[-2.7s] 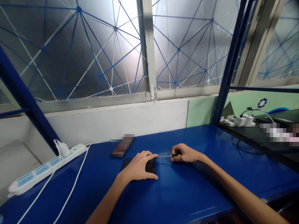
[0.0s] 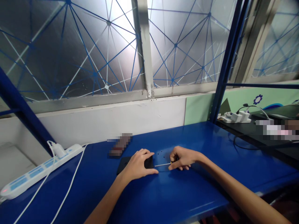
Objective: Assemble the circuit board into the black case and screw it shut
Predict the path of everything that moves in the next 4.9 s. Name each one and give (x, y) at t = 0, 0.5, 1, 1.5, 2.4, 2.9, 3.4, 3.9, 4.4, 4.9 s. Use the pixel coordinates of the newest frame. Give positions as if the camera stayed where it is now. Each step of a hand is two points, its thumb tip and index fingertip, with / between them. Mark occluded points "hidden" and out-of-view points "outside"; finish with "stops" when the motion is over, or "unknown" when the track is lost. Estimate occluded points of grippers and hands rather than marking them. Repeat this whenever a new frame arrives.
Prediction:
left hand: (159, 174)/(156, 155) (159, 173)/(155, 155) (159, 172)/(155, 155) (159, 173)/(156, 156) (128, 140)/(142, 149) (131, 142)/(147, 151) (140, 143)/(152, 154) (136, 143)/(145, 152) (133, 141)/(151, 153) (129, 140)/(144, 150)
right hand: (170, 170)/(178, 168) (169, 162)/(175, 164) (171, 171)/(172, 163) (172, 163)/(173, 163) (171, 164)/(174, 164) (170, 161)/(172, 164) (170, 166)/(175, 165) (171, 169)/(174, 163) stops

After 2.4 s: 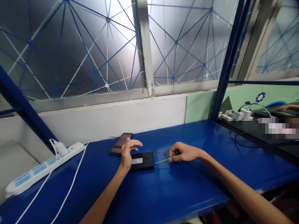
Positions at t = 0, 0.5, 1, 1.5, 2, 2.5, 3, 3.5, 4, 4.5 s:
left hand: (128, 138)/(142, 147) (131, 140)/(147, 149) (140, 141)/(152, 152) (136, 141)/(146, 149) (133, 139)/(151, 150) (129, 138)/(145, 148) (130, 139)/(149, 150) (131, 137)/(146, 149) (142, 139)/(148, 150) (145, 143)/(149, 149)
right hand: (171, 161)/(174, 162) (170, 159)/(172, 161) (170, 163)/(175, 162) (171, 166)/(174, 161) (171, 167)/(174, 160) (172, 167)/(175, 162) (170, 163)/(174, 162) (171, 167)/(175, 162) (171, 165)/(174, 161) (172, 169)/(175, 163)

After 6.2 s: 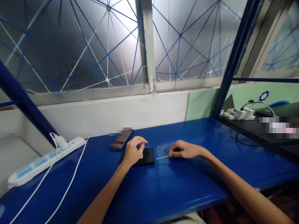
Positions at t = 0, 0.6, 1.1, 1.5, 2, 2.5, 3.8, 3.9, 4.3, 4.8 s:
black and yellow screwdriver: (169, 156) (170, 156) (170, 156) (171, 156) (173, 150) (176, 145) (173, 139) (172, 139) (162, 136) (162, 136)
black case: (138, 157) (138, 156) (138, 156) (138, 158) (138, 158) (138, 156) (151, 152) stops
left hand: (143, 143)/(147, 145) (149, 149)/(151, 148) (144, 140)/(145, 143) (153, 147)/(154, 148) (157, 154)/(156, 157) (157, 166)/(156, 144) (163, 157)/(161, 145) (163, 157)/(161, 145) (163, 158)/(161, 145) (157, 161)/(157, 146)
right hand: (170, 156)/(175, 159) (170, 161)/(173, 158) (170, 159)/(178, 160) (173, 164)/(175, 155) (174, 159)/(176, 150) (176, 151)/(179, 145) (174, 142)/(173, 138) (173, 143)/(172, 138) (176, 131)/(171, 133) (165, 137)/(162, 140)

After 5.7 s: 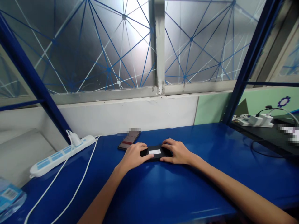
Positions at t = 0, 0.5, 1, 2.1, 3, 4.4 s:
left hand: (153, 155)/(149, 149) (153, 152)/(150, 150) (151, 153)/(150, 149) (154, 156)/(149, 149) (151, 154)/(150, 148) (155, 169)/(155, 158)
right hand: (162, 161)/(161, 148) (162, 162)/(161, 149) (162, 161)/(162, 148) (166, 167)/(166, 154) (166, 169)/(167, 158) (165, 156)/(167, 158)

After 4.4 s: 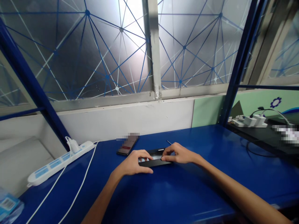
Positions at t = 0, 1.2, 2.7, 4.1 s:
black and yellow screwdriver: (169, 142) (169, 142) (174, 136) (165, 140)
green circuit board on black base plate: (154, 162) (156, 172) stops
left hand: (153, 173)/(154, 162) (152, 161)/(152, 164) (151, 162)/(152, 162) (165, 157)/(168, 159)
right hand: (163, 160)/(165, 161) (161, 161)/(163, 160) (177, 139)/(178, 139) (161, 143)/(166, 144)

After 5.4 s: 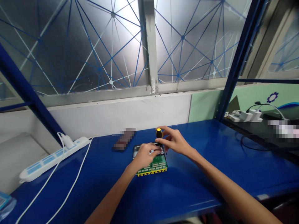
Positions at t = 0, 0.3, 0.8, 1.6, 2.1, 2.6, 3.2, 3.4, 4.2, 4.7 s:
left hand: (159, 151)/(163, 153) (160, 151)/(162, 152) (158, 152)/(161, 155) (160, 152)/(162, 152) (161, 152)/(164, 152) (163, 152)/(164, 152) (150, 145)/(157, 145) (148, 144)/(155, 146) (148, 143)/(155, 146) (154, 141)/(157, 148)
right hand: (157, 142)/(157, 131) (155, 143)/(154, 131) (156, 143)/(154, 137) (155, 144)/(154, 134) (155, 143)/(154, 134) (155, 143)/(155, 135) (154, 143)/(155, 135) (155, 143)/(155, 134) (155, 143)/(155, 135) (156, 143)/(155, 138)

